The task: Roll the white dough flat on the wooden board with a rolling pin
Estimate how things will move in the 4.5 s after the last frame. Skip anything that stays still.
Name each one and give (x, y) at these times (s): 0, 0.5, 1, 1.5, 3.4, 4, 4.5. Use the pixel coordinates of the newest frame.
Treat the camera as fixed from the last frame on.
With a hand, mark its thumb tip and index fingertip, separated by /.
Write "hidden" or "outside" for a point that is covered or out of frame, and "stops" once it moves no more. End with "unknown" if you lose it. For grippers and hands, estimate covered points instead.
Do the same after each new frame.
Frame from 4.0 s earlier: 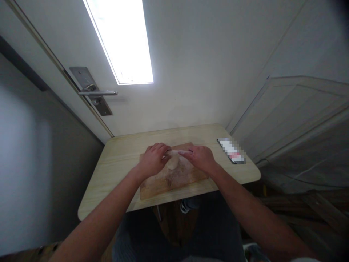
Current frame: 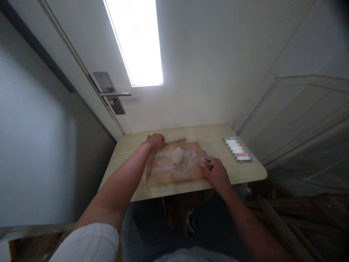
wooden rolling pin: (170, 142) (160, 150) (165, 161) (170, 150) stops
white dough ball: (177, 155) (177, 155) (177, 155) (177, 155) (185, 158) (193, 160) (189, 162)
left hand: (166, 144)/(163, 145) (160, 154)/(156, 157) (166, 163)/(160, 164) (156, 161)/(158, 162) (188, 163)/(188, 149) (190, 168)/(195, 153) (193, 173)/(192, 152)
right hand: (202, 165)/(205, 160) (203, 163)/(206, 158) (197, 164)/(199, 158) (187, 167)/(189, 157) (185, 155)/(180, 159) (199, 142)/(186, 153) (192, 144)/(185, 158)

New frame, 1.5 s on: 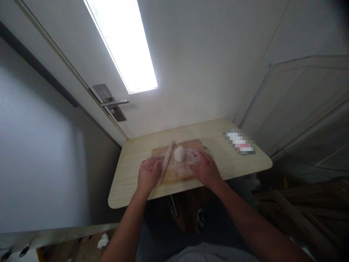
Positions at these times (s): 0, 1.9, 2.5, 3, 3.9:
white dough ball: (179, 154) (186, 155) (193, 156) (190, 158) (189, 163)
left hand: (159, 161)/(162, 161) (189, 159)/(188, 146) (191, 164)/(194, 149) (194, 168)/(191, 149) (192, 172)/(192, 153)
right hand: (189, 164)/(191, 154) (185, 152)/(181, 157) (198, 138)/(186, 150) (191, 141)/(186, 155) (199, 177)/(186, 173)

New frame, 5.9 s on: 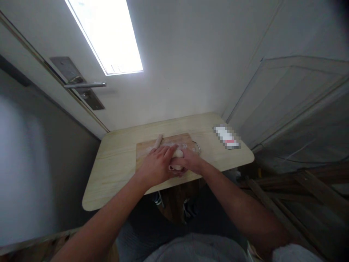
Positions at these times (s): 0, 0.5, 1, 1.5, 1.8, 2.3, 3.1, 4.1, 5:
white dough ball: (177, 155) (176, 156) (174, 156) (173, 155) (172, 152) (170, 155) (164, 147) hidden (187, 157)
left hand: (181, 174)/(178, 147) (179, 171)/(176, 153) (178, 165)/(174, 154) (175, 163)/(173, 150) (170, 157)/(171, 147) (166, 161)/(165, 148) (165, 149)/(162, 141) (181, 152)/(185, 135) (180, 143)/(189, 139)

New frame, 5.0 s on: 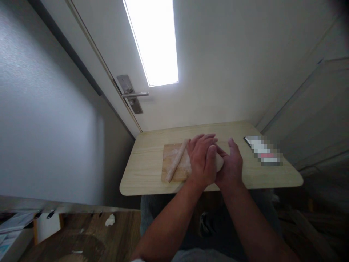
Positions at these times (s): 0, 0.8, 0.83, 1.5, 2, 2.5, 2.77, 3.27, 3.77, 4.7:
white dough ball: (218, 162) hidden hidden hidden (214, 162) (207, 159) (203, 158) (196, 155) hidden hidden
left hand: (213, 148)/(222, 145) (223, 163)/(223, 163) (224, 162)/(223, 163) (222, 158)/(226, 156) (216, 148)/(220, 157) (217, 164)/(220, 158) (214, 160)/(218, 156) (188, 143)/(200, 149) (205, 152)/(209, 144) (209, 156)/(212, 155)

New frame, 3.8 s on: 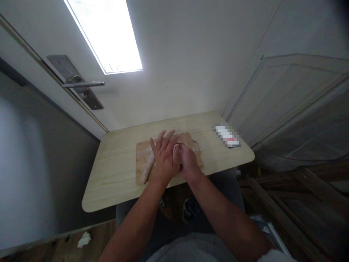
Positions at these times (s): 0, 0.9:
left hand: (177, 147)/(181, 138) (181, 151)/(185, 149)
right hand: (176, 143)/(172, 147) (181, 136)/(170, 144)

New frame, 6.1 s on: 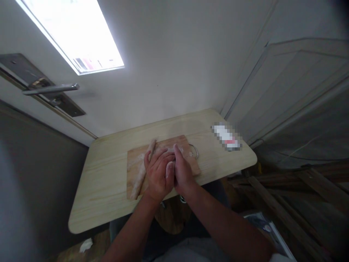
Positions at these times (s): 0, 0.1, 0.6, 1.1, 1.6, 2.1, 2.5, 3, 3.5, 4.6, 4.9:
wooden rolling pin: (144, 167) (144, 167) (144, 167) (144, 167) (144, 167) (144, 167) (144, 167) (145, 166) (150, 152) (169, 152) (170, 154)
white dough ball: hidden hidden (170, 167) hidden hidden hidden (162, 168) (155, 160) (156, 162) hidden hidden
left hand: (170, 164)/(178, 159) (170, 166)/(178, 162) (160, 155)/(170, 155) (169, 166)/(176, 163) (178, 165)/(182, 163) (172, 165)/(178, 163) (150, 160)/(154, 158) (144, 179)/(136, 176) (142, 167)/(139, 164) (164, 145)/(160, 147) (164, 149)/(162, 148)

